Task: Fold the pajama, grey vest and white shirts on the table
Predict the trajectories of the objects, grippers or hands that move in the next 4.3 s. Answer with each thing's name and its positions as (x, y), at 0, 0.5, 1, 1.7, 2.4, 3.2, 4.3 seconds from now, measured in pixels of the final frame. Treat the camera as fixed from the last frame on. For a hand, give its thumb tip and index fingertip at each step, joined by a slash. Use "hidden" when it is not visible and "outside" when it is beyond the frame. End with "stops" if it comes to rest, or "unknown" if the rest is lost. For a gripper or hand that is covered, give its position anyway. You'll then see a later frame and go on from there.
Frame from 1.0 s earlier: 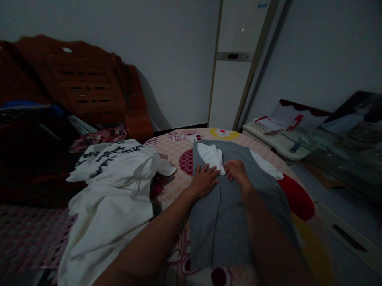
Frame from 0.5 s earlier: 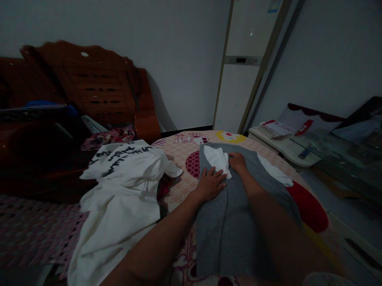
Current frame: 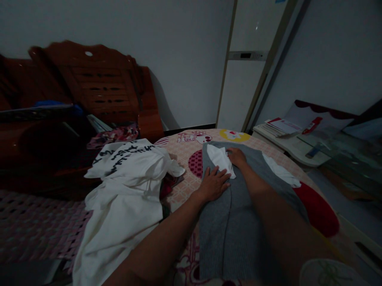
right hand: (228, 155)/(225, 152) (235, 151)/(233, 151) unknown

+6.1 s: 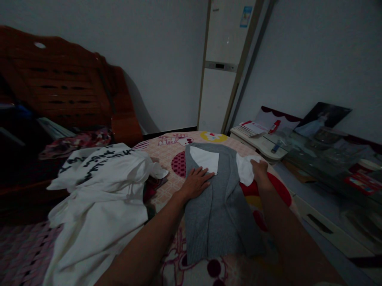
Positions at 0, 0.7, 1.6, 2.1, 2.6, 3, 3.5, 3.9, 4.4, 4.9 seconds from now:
left hand: (210, 183)/(214, 174) (207, 176)/(206, 162) (203, 173)/(206, 168) (202, 175)/(205, 168) (204, 177)/(206, 167) (206, 178)/(208, 169) (208, 178)/(210, 175) (208, 177)/(210, 178) (211, 182)/(216, 171) (218, 189)/(223, 184)
right hand: (249, 159)/(249, 159) (232, 147)/(230, 147) (235, 171)/(229, 169) (219, 196)/(222, 194) (218, 196)/(217, 194) (218, 194)/(218, 194) (217, 194)/(218, 194) (217, 195)/(217, 195) (217, 195)/(217, 195) (236, 182)/(235, 185)

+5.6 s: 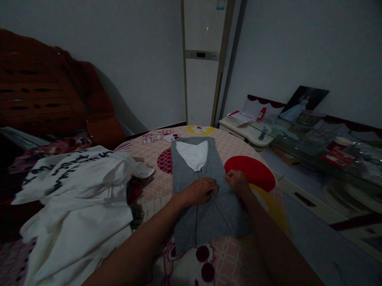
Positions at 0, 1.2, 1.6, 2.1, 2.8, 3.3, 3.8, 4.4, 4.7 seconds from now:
left hand: (208, 196)/(215, 196) (203, 186)/(209, 190) (219, 212)/(228, 216) (227, 219)/(230, 223) (229, 220)/(231, 222) (224, 211)/(227, 189) (190, 183)/(193, 183) (187, 186)/(188, 187) (187, 186)/(188, 187)
right hand: (226, 176)/(227, 179) (225, 176)/(227, 179) (225, 176)/(227, 179) (226, 176)/(227, 179) (228, 176)/(229, 179) (229, 177)/(229, 178) (229, 177)/(229, 180) (200, 217)/(194, 224) (197, 224)/(196, 230)

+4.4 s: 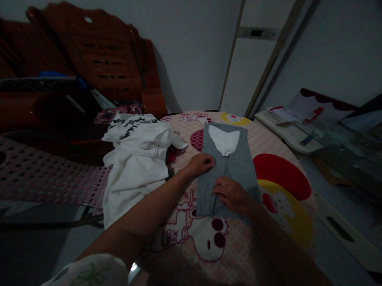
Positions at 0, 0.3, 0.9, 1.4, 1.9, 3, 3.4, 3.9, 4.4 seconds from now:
left hand: (212, 165)/(213, 167) (213, 165)/(213, 167) (213, 165)/(213, 166) (215, 166)/(217, 158) (217, 170)/(221, 162) (223, 167)/(229, 164) (222, 156)/(228, 150) (225, 155)/(224, 150) (227, 150)/(225, 151)
right hand: (220, 194)/(213, 198) (216, 199)/(214, 203) (214, 197)/(212, 199) (208, 213)/(200, 191) (209, 210)/(201, 191) (234, 173)/(230, 171) (236, 158)/(231, 158) (232, 154)/(229, 154) (229, 154)/(227, 152)

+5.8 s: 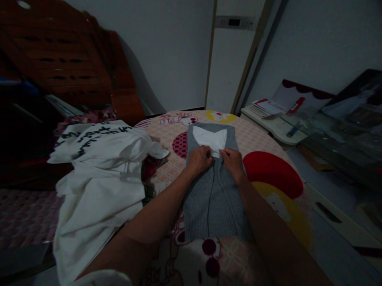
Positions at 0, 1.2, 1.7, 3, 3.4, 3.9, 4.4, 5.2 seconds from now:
grey knit vest with white sleeves: (215, 175) (215, 175) (215, 174) (217, 174) (217, 174) (217, 174) (216, 173) (213, 150)
left hand: (209, 157)/(210, 155) (213, 158)/(215, 158) (205, 148)/(208, 144) (206, 155)/(212, 151) (203, 194)/(203, 196) (207, 224)/(211, 223) (192, 223)/(200, 219) (190, 140)/(197, 135)
right hand: (220, 150)/(222, 159) (220, 150)/(222, 159) (216, 157)/(210, 156) (221, 168)/(215, 165) (242, 196)/(238, 198) (234, 232)/(228, 222) (253, 223)/(238, 212) (234, 141)/(230, 139)

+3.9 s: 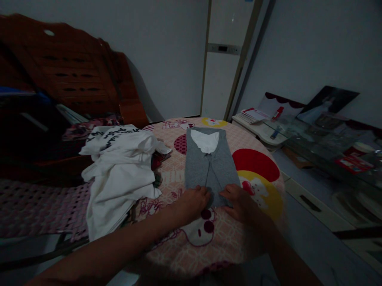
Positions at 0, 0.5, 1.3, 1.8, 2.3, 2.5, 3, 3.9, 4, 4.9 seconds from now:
grey knit vest with white sleeves: (210, 164) (210, 163) (208, 147) (207, 146) (205, 160) (208, 172) (209, 175) (212, 177) stops
left hand: (203, 201)/(206, 202) (191, 200)/(198, 198) (188, 139)/(194, 136) (199, 166)/(205, 155) (194, 177)/(203, 182) (199, 178)/(201, 179) (208, 146)/(210, 149) (214, 148)/(220, 139) (215, 148)/(222, 136) (212, 142)/(216, 138)
right hand: (225, 206)/(220, 200) (239, 201)/(228, 194) (224, 140)/(221, 138) (215, 163)/(209, 155) (221, 172)/(214, 175) (219, 169)/(219, 173) unknown

